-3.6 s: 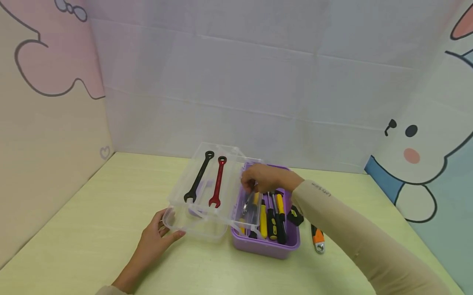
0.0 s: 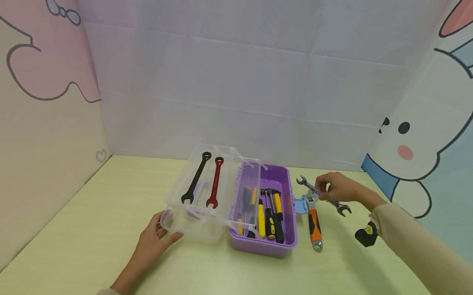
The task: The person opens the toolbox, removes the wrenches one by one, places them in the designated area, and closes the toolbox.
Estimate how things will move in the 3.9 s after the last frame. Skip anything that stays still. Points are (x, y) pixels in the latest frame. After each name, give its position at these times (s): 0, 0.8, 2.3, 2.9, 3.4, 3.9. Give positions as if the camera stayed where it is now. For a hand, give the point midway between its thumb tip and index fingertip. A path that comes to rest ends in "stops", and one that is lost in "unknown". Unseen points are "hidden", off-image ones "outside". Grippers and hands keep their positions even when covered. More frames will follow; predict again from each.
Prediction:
silver open-ended wrench: (323, 195) (333, 201) (335, 218) stops
right hand: (317, 197) (327, 202) (331, 217) (332, 221) stops

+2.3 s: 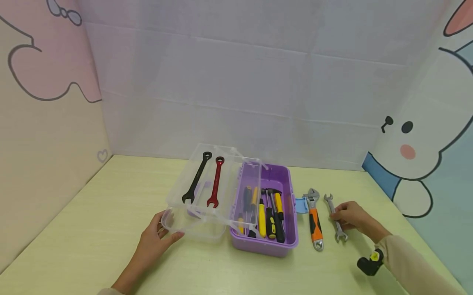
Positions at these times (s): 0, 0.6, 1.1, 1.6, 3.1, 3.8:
right hand: (332, 217) (333, 221) (334, 222) (335, 222) (313, 199) (295, 189)

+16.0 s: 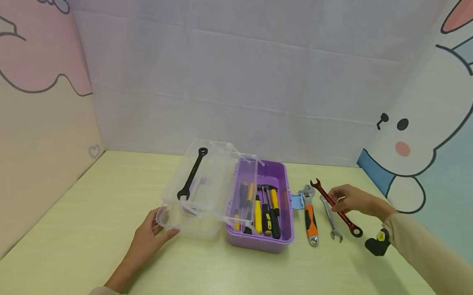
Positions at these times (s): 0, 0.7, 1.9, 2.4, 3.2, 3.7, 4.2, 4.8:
red combination wrench: (336, 207) (349, 215) (348, 220) stops
right hand: (328, 208) (344, 213) (342, 218) (345, 219) (346, 221) (347, 218) (346, 212) (333, 201)

